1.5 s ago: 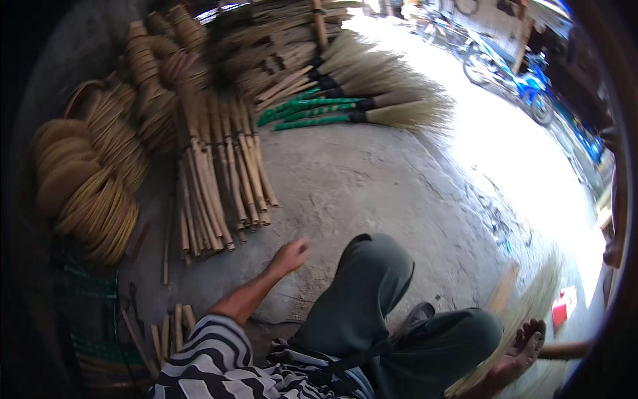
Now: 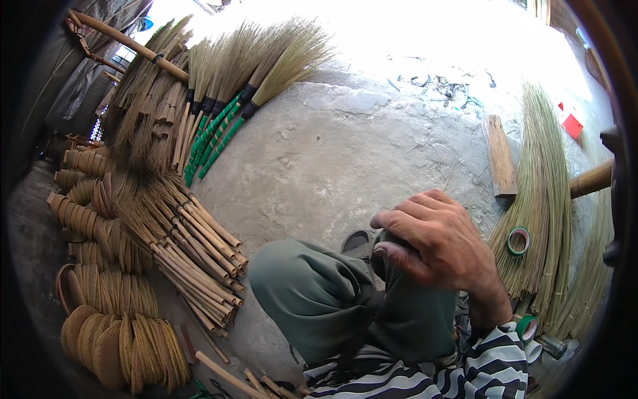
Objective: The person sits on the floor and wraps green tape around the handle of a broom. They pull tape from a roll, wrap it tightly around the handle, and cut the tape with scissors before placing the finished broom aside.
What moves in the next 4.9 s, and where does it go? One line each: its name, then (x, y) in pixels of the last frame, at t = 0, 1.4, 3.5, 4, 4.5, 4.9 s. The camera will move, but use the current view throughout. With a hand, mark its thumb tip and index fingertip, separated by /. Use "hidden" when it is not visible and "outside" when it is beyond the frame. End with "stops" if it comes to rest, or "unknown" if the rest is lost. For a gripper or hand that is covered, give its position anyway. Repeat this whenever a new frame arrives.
straw broom with wooden handle and black binding: (231, 379) (156, 269) outside (337, 33) (387, 184) (393, 182)
left hand: (268, 353)/(258, 352) (183, 296)/(175, 289) (418, 100)/(406, 99) (335, 120)/(329, 112) (355, 223)/(353, 215) (362, 224)/(360, 207)
right hand: (385, 253)/(383, 221) (375, 253)/(377, 225) (470, 180)/(477, 175) (420, 185)/(423, 172) (488, 300)/(489, 298) (524, 245)/(534, 236)

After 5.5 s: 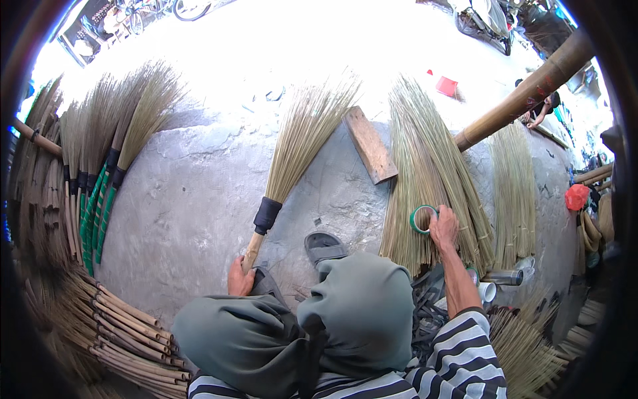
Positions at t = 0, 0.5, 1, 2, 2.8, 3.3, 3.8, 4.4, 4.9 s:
straw broom with wooden handle and black binding: (267, 213) (268, 214) (272, 214) (271, 279) (256, 282) (260, 285) (237, 256) (274, 190) (266, 197)
left hand: (253, 271)/(242, 256) (264, 247)/(247, 231) (279, 228)/(265, 214) (281, 292)/(266, 269) (266, 287)/(250, 277) (271, 292)/(254, 279) (250, 261)/(231, 249) (283, 203)/(267, 193) (266, 222)/(253, 213)
right hand: (434, 214)/(439, 212) (435, 224)/(444, 215) (375, 197)/(377, 187) (180, 209)/(169, 180) (329, 132)/(339, 113) (173, 187)/(168, 154) (405, 163)/(403, 147) (427, 227)/(433, 211) (436, 218)/(441, 216)

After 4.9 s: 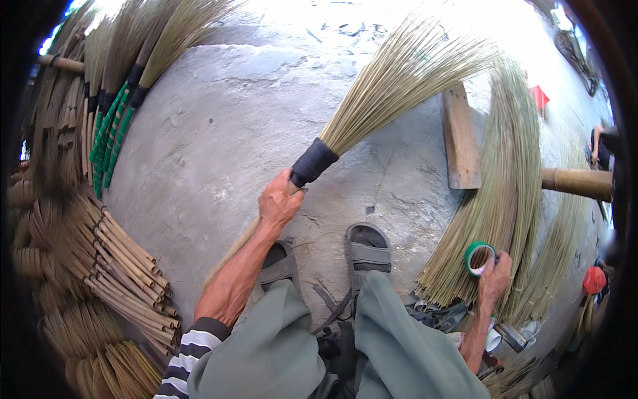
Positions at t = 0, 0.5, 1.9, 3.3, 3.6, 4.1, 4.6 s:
straw broom with wooden handle and black binding: (315, 161) (331, 144) (315, 157) stops
green tape roll: (480, 258) (411, 233) (319, 224) (335, 238) (313, 252) (313, 238) (319, 239)
left hand: (305, 190)/(291, 173) (319, 181)/(307, 164) (312, 226)/(322, 225) (330, 243)/(325, 240) (298, 233)/(305, 247) (287, 222)/(296, 214) (291, 228)/(295, 220)
right hand: (494, 255)/(498, 255) (421, 231)/(424, 218) (340, 236)/(346, 213) (355, 223)/(361, 217) (365, 224)/(361, 222) (339, 234)/(325, 237) (332, 237)/(327, 244)

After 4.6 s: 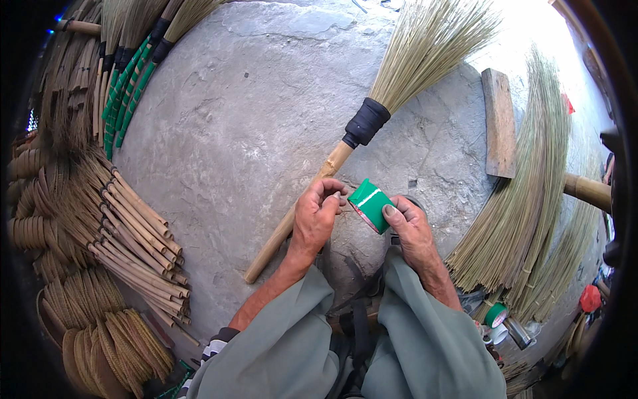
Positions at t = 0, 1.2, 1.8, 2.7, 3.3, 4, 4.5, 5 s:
left hand: (339, 193)/(342, 185) (342, 199)/(346, 198) (351, 208)/(347, 198) (349, 198)/(353, 199) (353, 196)/(353, 203) (348, 203)/(348, 191) (344, 203)/(350, 204) (352, 200)/(351, 205)
right hand: (388, 205)/(377, 213) (392, 209)/(385, 218) (380, 222)/(381, 220) (382, 218)/(380, 219) (378, 224)/(378, 215) (378, 223)/(377, 221) (379, 223)/(381, 226) (377, 224)/(378, 226)

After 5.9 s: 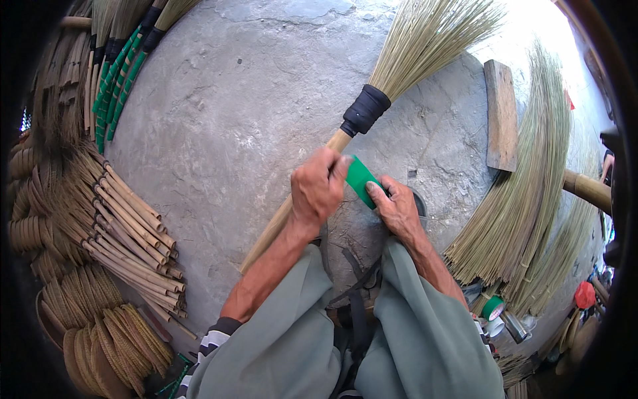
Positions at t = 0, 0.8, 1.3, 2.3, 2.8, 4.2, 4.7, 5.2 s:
straw broom with wooden handle and black binding: (367, 109) (367, 109) (371, 111) (369, 110) (380, 103) (369, 95) (374, 97) (374, 97)
green tape roll: (365, 185) (361, 173) (363, 174) (362, 176) (372, 169) (394, 182) (396, 201) (380, 187)
left hand: (350, 159)/(338, 164) (347, 133)/(336, 133) (352, 132)/(341, 134) (331, 170)/(318, 154) (339, 172)/(350, 190) (361, 157)/(344, 148) (387, 198)/(390, 183) (377, 202)/(378, 191)
right hand: (368, 184)/(375, 192) (363, 167)/(366, 177) (365, 170)/(366, 179) (363, 170)/(365, 178) (370, 157)/(376, 173) (430, 152)/(409, 182) (429, 155)/(407, 198) (417, 177)/(424, 166)

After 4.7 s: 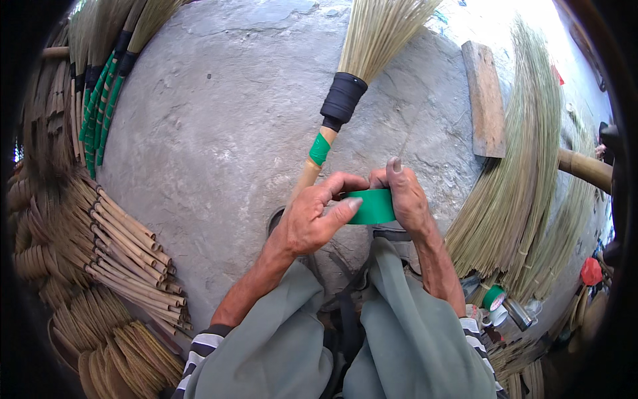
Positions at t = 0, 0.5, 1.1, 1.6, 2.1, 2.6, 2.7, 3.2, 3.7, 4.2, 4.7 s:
green tape roll: (369, 206) (352, 193) (341, 189) (339, 193) (345, 187) (348, 187) (348, 187) (348, 190) (349, 190) (341, 194) (346, 195)
left hand: (357, 205)/(362, 188) (350, 209)/(351, 197) (343, 204)/(342, 194) (343, 213)/(340, 202) (335, 200)/(343, 196) (331, 200)/(340, 200) (330, 199)/(340, 201) (331, 194)/(339, 203) (345, 210)/(349, 198) (343, 218)/(343, 201) (344, 217)/(346, 200)
right hand: (399, 155)/(384, 201) (389, 180)/(396, 167) (362, 205)/(369, 186) (366, 200)/(371, 191) (366, 199)/(371, 194) (349, 213)/(358, 204) (348, 214)/(358, 204) (347, 218)/(359, 208) (359, 207)/(365, 190) (359, 205)/(358, 196) (368, 199)/(373, 190)

